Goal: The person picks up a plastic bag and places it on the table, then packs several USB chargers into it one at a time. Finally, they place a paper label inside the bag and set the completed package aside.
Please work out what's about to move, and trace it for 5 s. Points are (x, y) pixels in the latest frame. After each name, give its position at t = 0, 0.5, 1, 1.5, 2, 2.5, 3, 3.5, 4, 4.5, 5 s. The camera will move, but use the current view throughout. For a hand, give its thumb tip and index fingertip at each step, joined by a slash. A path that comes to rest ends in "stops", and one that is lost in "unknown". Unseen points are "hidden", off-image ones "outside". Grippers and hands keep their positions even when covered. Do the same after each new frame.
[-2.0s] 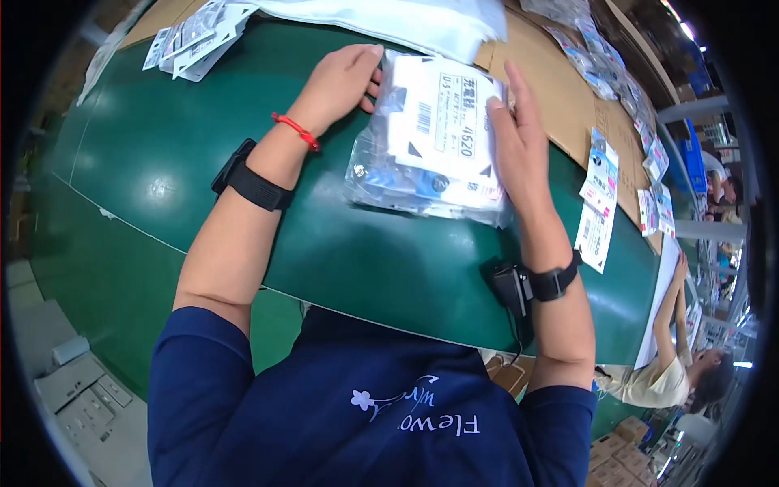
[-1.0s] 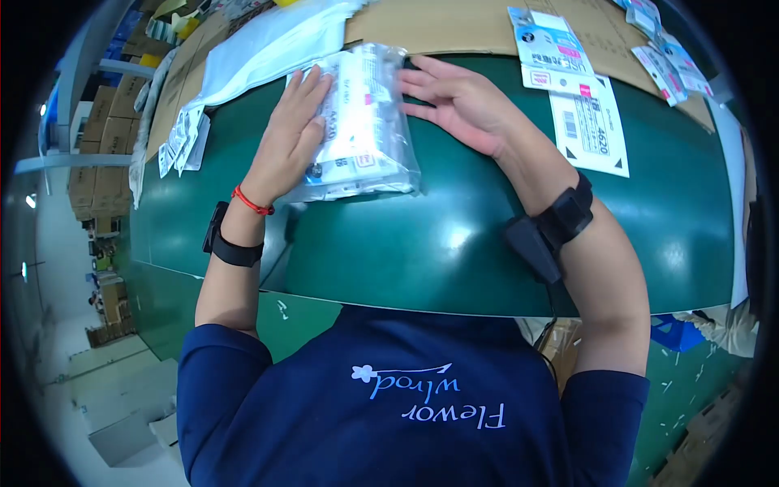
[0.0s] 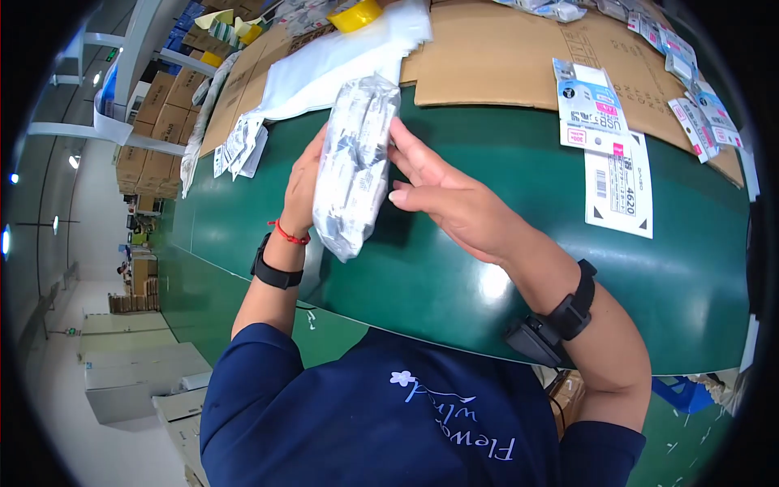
filled clear bag of chargers with white label: (355, 164) (392, 180) (376, 132) outside outside outside outside outside stops
left hand: (333, 152)/(345, 122) (326, 162)/(348, 164) (321, 141)/(359, 133) outside outside outside outside outside outside (380, 44)/(370, 35) (369, 13)/(369, 18)
right hand: (397, 194)/(387, 130) (413, 167)/(427, 138) (464, 123)/(447, 106) (457, 137)/(456, 126) (453, 147)/(444, 132) (443, 155)/(432, 139) (449, 155)/(440, 139) (442, 165)/(430, 149) (441, 166)/(429, 148) (445, 156)/(433, 141) (437, 157)/(429, 143)

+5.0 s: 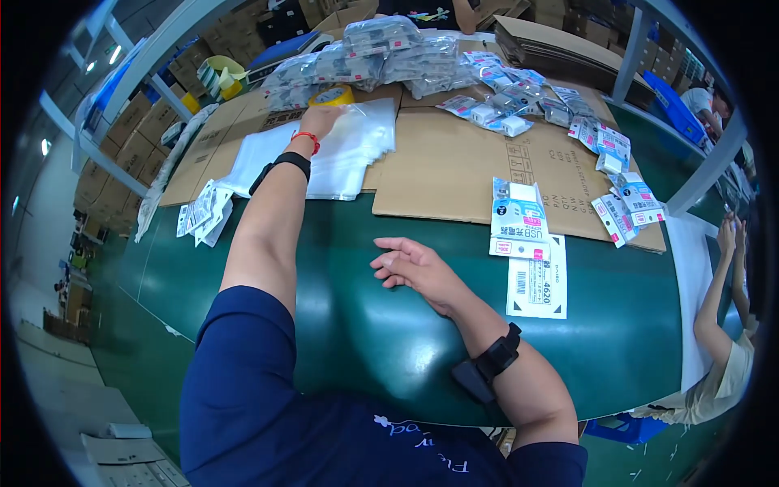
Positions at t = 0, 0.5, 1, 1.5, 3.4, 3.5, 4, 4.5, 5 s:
clear plastic bag: (347, 144) (359, 152) (360, 267) (374, 273) stops
first bunch of packaged USB chargers: (519, 219) (519, 219) (519, 219) (519, 219) (424, 245) (425, 247) (440, 229) (404, 195) (436, 228)
packaged USB charger: hidden hidden hidden hidden (515, 102) (512, 99) (553, 133) (477, 157) (422, 216)
left hand: (343, 106)/(341, 109) (347, 142)/(354, 143) (332, 268)/(328, 230) unknown
right hand: (385, 259)/(377, 245) (426, 221)/(415, 211) (455, 254)/(484, 217) (464, 321)/(452, 278) (496, 107)/(511, 89) (497, 111)/(511, 94) (533, 134)/(545, 119) (496, 166)/(499, 162) (456, 188)/(435, 186)

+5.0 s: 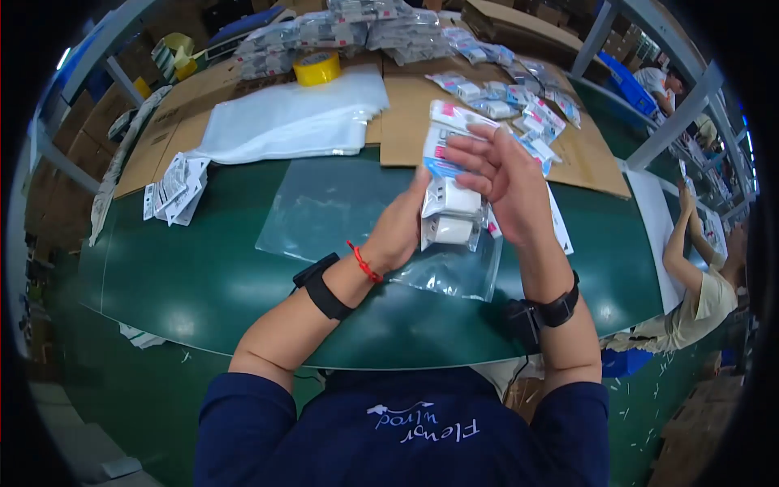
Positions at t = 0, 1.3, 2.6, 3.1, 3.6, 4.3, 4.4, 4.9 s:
clear plastic bag: (377, 229) (377, 229) (377, 229) (377, 229) (382, 230) (385, 230) (388, 228) (396, 223)
first bunch of packaged USB chargers: (453, 177) (404, 221) (403, 185) (466, 220) (525, 251) (503, 289) (512, 265) (512, 270)
left hand: (437, 174)/(460, 179) (401, 184)/(417, 169) (381, 154)/(371, 130) (423, 182)/(424, 164) (454, 239)/(452, 235) (464, 242)/(465, 236) stops
right hand: (500, 130)/(470, 131) (459, 231)/(434, 216) (450, 229)/(439, 221) (485, 219)/(475, 201) (537, 244)/(531, 230) (510, 267)/(498, 261) (514, 259)/(504, 255) (507, 266)/(498, 260)

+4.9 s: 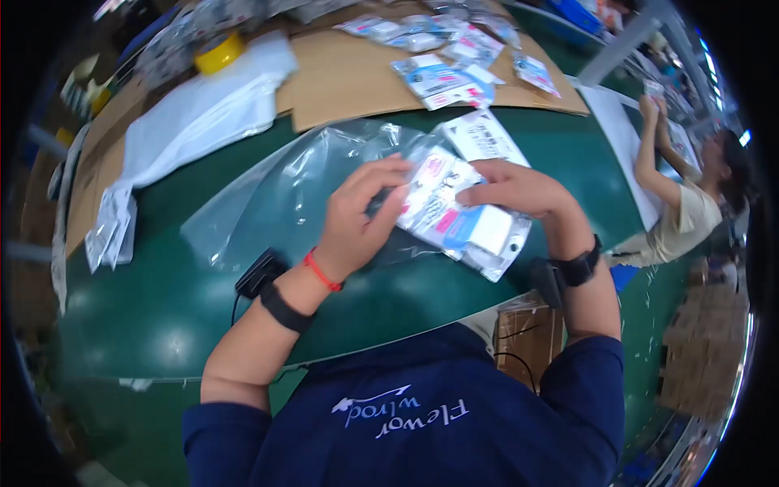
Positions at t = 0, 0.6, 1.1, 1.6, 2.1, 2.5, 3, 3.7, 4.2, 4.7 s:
clear plastic bag: (319, 195) (301, 203) (295, 202) (317, 205) (343, 238) (326, 212) (318, 220) (329, 247) (327, 239) (337, 239)
first bunch of packaged USB chargers: (463, 209) (429, 221) (427, 248) (412, 251) (390, 263) (395, 224) (383, 225) (299, 245) (234, 223) (234, 223)
left hand: (396, 197)/(397, 190) (358, 191)/(359, 186) (367, 200)/(382, 187) (393, 226)/(410, 215) (418, 261)/(435, 246) (401, 319)/(397, 307) (445, 294)/(452, 293) (489, 335)/(481, 353) (406, 308)/(403, 286) (317, 213)/(293, 167)
right hand: (452, 210)/(442, 205) (402, 215)/(397, 208) (402, 232)/(393, 223) (388, 228)/(379, 217) (381, 237)/(367, 224) (387, 207)/(373, 196) (394, 201)/(380, 189) (334, 229)/(338, 200) (313, 234)/(307, 200) (473, 248)/(461, 251)

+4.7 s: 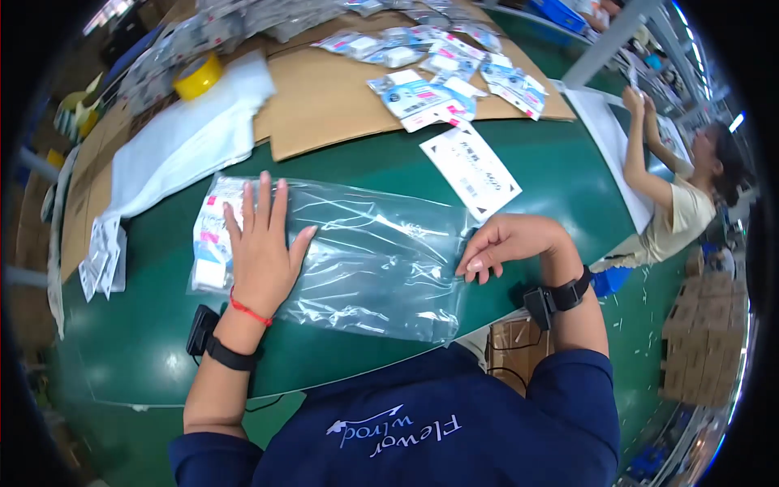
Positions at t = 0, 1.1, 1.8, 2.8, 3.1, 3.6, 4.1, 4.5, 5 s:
second bunch of packaged USB chargers: (415, 100) (298, 146) (326, 194) (391, 247) (368, 228) (368, 215) (383, 223) (401, 217) (390, 226)
packaged USB charger: hidden hidden (473, 220) (369, 180) (384, 170) (449, 230) (428, 200) hidden hidden
left hand: (313, 230)/(288, 184) (286, 214)/(265, 173) (317, 192)/(325, 177) (367, 218)/(387, 218) (339, 203)/(362, 196) (331, 201)/(365, 190) (371, 218)/(370, 198) (387, 227)/(379, 202) (361, 220)/(366, 197)
right hand: (471, 266)/(459, 268) (287, 203)/(295, 185) (489, 205)/(479, 175) (420, 207)/(439, 147) (433, 219)/(437, 173) (470, 208)/(461, 182) (485, 178)/(425, 161) (398, 206)/(410, 152) (405, 208)/(403, 165)

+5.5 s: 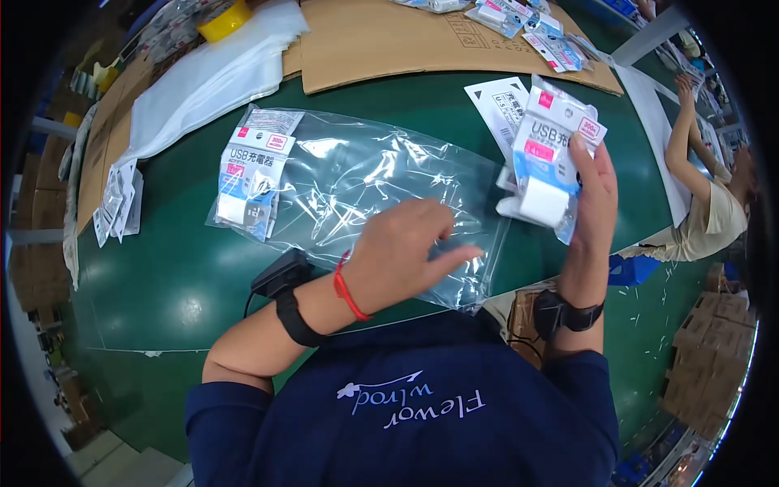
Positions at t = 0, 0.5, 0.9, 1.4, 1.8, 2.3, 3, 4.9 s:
clear plastic bag: (363, 201) (361, 200) (363, 194) (353, 199) (367, 205) (388, 193) (400, 204) (396, 202)
first bunch of packaged USB chargers: (254, 173) (254, 173) (254, 173) (254, 173) (254, 173) (269, 156) (286, 147) (296, 124)
second bunch of packaged USB chargers: (550, 161) (520, 231) (485, 234) (349, 206) (339, 197) (337, 147) (318, 148) (328, 128)
left hand: (455, 235)/(439, 222) (459, 240)/(461, 233) (473, 250)/(473, 244) (490, 305)/(494, 292) (500, 334)/(498, 320) (494, 348)/(493, 338) (244, 142)/(245, 118) (345, 146)/(338, 93)
right hand: (573, 140)/(563, 119) (509, 211)/(493, 185) (464, 218)/(446, 191) (336, 169)/(326, 160) (359, 184)/(360, 183) (363, 142)/(360, 142) (343, 152)/(338, 144) (331, 214)/(317, 211)

